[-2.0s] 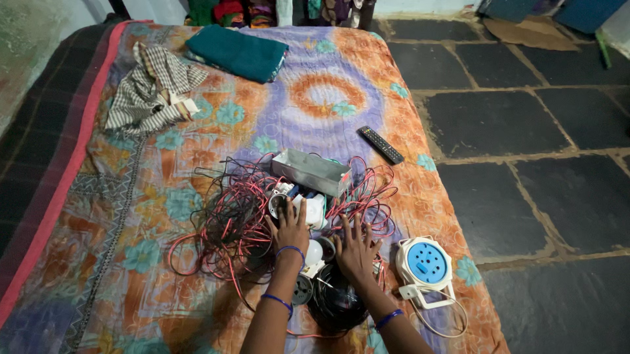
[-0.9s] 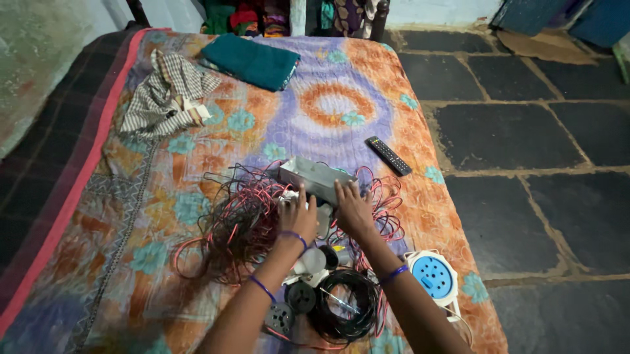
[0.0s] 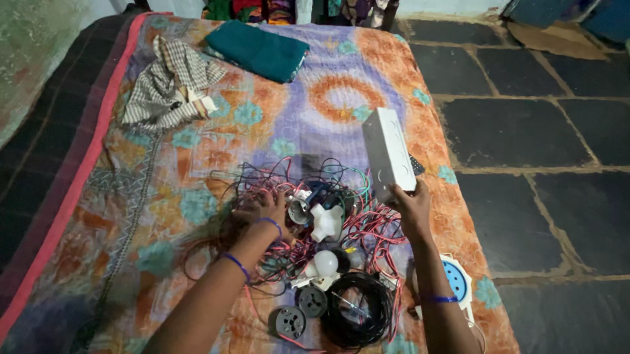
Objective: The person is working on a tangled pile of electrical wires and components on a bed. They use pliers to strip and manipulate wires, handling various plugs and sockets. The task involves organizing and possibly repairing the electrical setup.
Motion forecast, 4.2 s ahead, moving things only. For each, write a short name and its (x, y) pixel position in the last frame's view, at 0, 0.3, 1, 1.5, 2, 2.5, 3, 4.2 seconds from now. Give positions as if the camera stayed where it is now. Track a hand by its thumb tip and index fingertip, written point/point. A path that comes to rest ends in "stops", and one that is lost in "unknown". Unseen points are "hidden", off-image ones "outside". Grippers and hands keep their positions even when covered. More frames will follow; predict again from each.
grey metal box: (388, 154) (405, 168) (403, 194) (405, 200) stops
small shiny round cup: (298, 211) (298, 211) (298, 211) (298, 221) (285, 294) (243, 297) (232, 302) (232, 302)
large blue-handled pliers: (321, 195) (321, 195) (321, 195) (320, 196) (322, 201) (335, 206) (265, 230) (345, 301)
small blue wire stripper: hidden hidden (321, 184) (321, 184) (321, 184) (321, 184) (321, 184) (438, 215)
left hand: (294, 244)/(278, 190) (263, 200)/(272, 181) (296, 196)/(298, 193) (287, 223)/(296, 207) (274, 300)/(289, 282) (237, 302)/(240, 283) (274, 233)/(275, 237) (355, 298)/(351, 297)
right hand: (392, 185)/(397, 177) (408, 199)/(417, 191) (380, 225)/(394, 215) (316, 225)/(314, 207) (326, 218)/(317, 207) (342, 226)/(337, 236) (318, 201)/(311, 211) (461, 214)/(461, 207)

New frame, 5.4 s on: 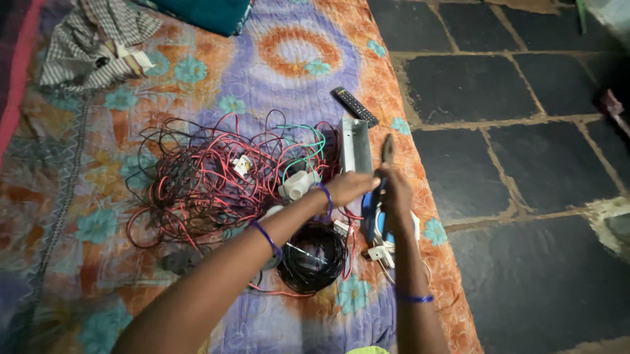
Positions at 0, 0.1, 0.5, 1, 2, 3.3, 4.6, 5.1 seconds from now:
large blue-handled pliers: (383, 182) (401, 185) (401, 180) (391, 188) stops
white light bulb: (275, 213) (277, 215) (285, 220) (276, 200) hidden hidden (175, 234) (80, 216)
white cross-shaped junction box: (300, 185) (300, 185) (300, 185) (300, 185) (339, 185) (354, 181) (298, 211) (298, 211)
tangle of red and black wires: (209, 182) (209, 182) (209, 182) (209, 182) (209, 182) (260, 139) (227, 201) (167, 202)
left hand: (377, 180)/(378, 181) (366, 179)/(362, 173) (281, 236)/(277, 210) (289, 213)/(282, 189) (292, 238)/(285, 224) (312, 159)/(310, 152) (204, 218)/(211, 183) (120, 201)/(134, 161)
right hand: (388, 168)/(379, 175) (400, 167)/(398, 173) (393, 173)/(401, 178) (349, 168)/(350, 159) (360, 190)/(360, 177) (359, 191)/(370, 173) (236, 212)/(244, 184) (181, 213)/(180, 187)

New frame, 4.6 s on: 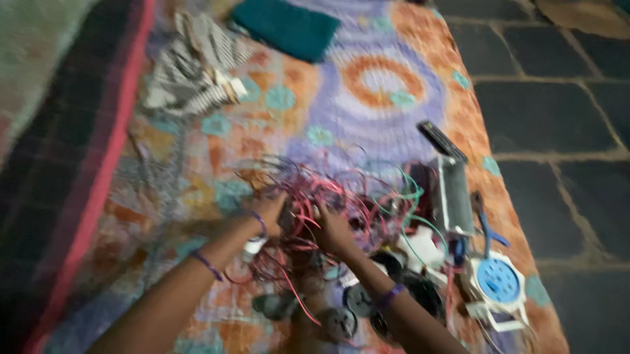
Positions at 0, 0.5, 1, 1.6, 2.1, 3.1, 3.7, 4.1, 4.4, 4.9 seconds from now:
white light bulb: (254, 246) (174, 225) (323, 167) (304, 176) (290, 174) stops
tangle of red and black wires: (300, 214) (250, 213) (243, 215) stops
black bulb holder with wire: hidden hidden (354, 216) (382, 176) (321, 214) (305, 193) (297, 194) (294, 195) (296, 208) (308, 214)
left hand: (278, 230)/(284, 195) (207, 211)/(219, 173) (342, 175)/(331, 167) (313, 177)/(307, 166) (316, 178)/(331, 183) (300, 188)/(304, 169) (290, 191)/(301, 180) (292, 195)/(298, 185) (293, 189)/(289, 191) (300, 186)/(301, 185)
right hand: (306, 225)/(315, 198) (264, 226)/(265, 201) (359, 224)/(356, 207) (392, 176)/(396, 165) (326, 234)/(336, 223) (319, 203)/(315, 216) (318, 197)/(289, 215) (299, 209)/(300, 209) (293, 216)/(303, 218) (306, 237)/(301, 228)

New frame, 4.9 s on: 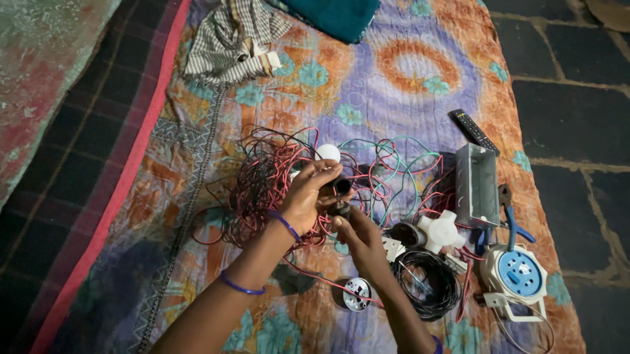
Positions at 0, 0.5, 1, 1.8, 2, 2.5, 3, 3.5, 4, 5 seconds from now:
black bulb holder with wire: (341, 198) (337, 200) (341, 190) (218, 44) (259, 61) (211, 10) (325, 151) (341, 154) (331, 132) (376, 185)
left hand: (336, 169)/(335, 169) (334, 162)/(338, 161) (342, 155)/(352, 166) outside (263, 33)/(279, 27) outside (338, 104)/(345, 118) (350, 120)/(374, 124) (322, 100)/(333, 94) (369, 198)/(367, 173)
right hand: (337, 220)/(331, 212) (338, 244)/(337, 223) (328, 252)/(331, 220) (463, 148)/(473, 139) (386, 139)/(393, 101) (475, 3)/(468, 3) (412, 36)/(405, 29) (438, 25)/(439, 13) (344, 226)/(341, 192) (385, 186)/(374, 172)

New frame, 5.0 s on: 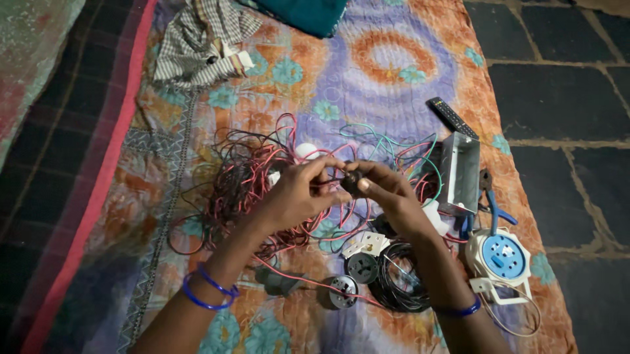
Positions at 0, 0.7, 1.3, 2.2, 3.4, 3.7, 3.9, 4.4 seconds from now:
black bulb holder with wire: (352, 183) (332, 191) (326, 186) (333, 187) (329, 186) stops
thin tester screwdriver: (399, 269) (397, 268) (364, 226) (357, 225) (362, 227) (368, 235) (385, 228) (371, 211)
left hand: (345, 197)/(343, 171) (330, 202)/(328, 182) (325, 201)/(323, 176) (333, 201)/(328, 178) (327, 193)/(332, 182) (328, 196)/(332, 184) (332, 203)/(333, 185) (325, 203)/(330, 187)
right hand: (361, 184)/(350, 169) (406, 283)/(402, 262) (376, 242)/(376, 229) (368, 236)/(351, 236) (368, 233)/(367, 223) (363, 236)/(369, 225) (369, 231)/(375, 223) (346, 203)/(345, 202)

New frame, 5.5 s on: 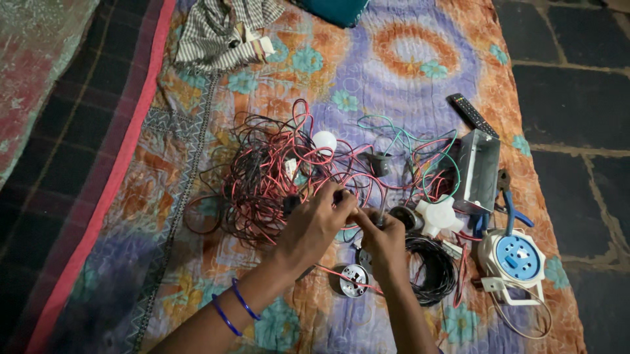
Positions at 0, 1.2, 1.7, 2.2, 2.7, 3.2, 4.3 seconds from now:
black bulb holder with wire: (342, 199) (345, 197) (337, 194) (328, 194) (329, 195) (332, 194) (335, 194)
thin tester screwdriver: (381, 214) (391, 212) (382, 225) (349, 234) (370, 234) (356, 228) (358, 226)
right hand: (356, 211)/(350, 219) (360, 208)/(362, 206) (357, 218)/(366, 212) (342, 243)/(346, 233) (369, 240)/(355, 231) (361, 231)/(340, 229) (363, 229)/(342, 233)

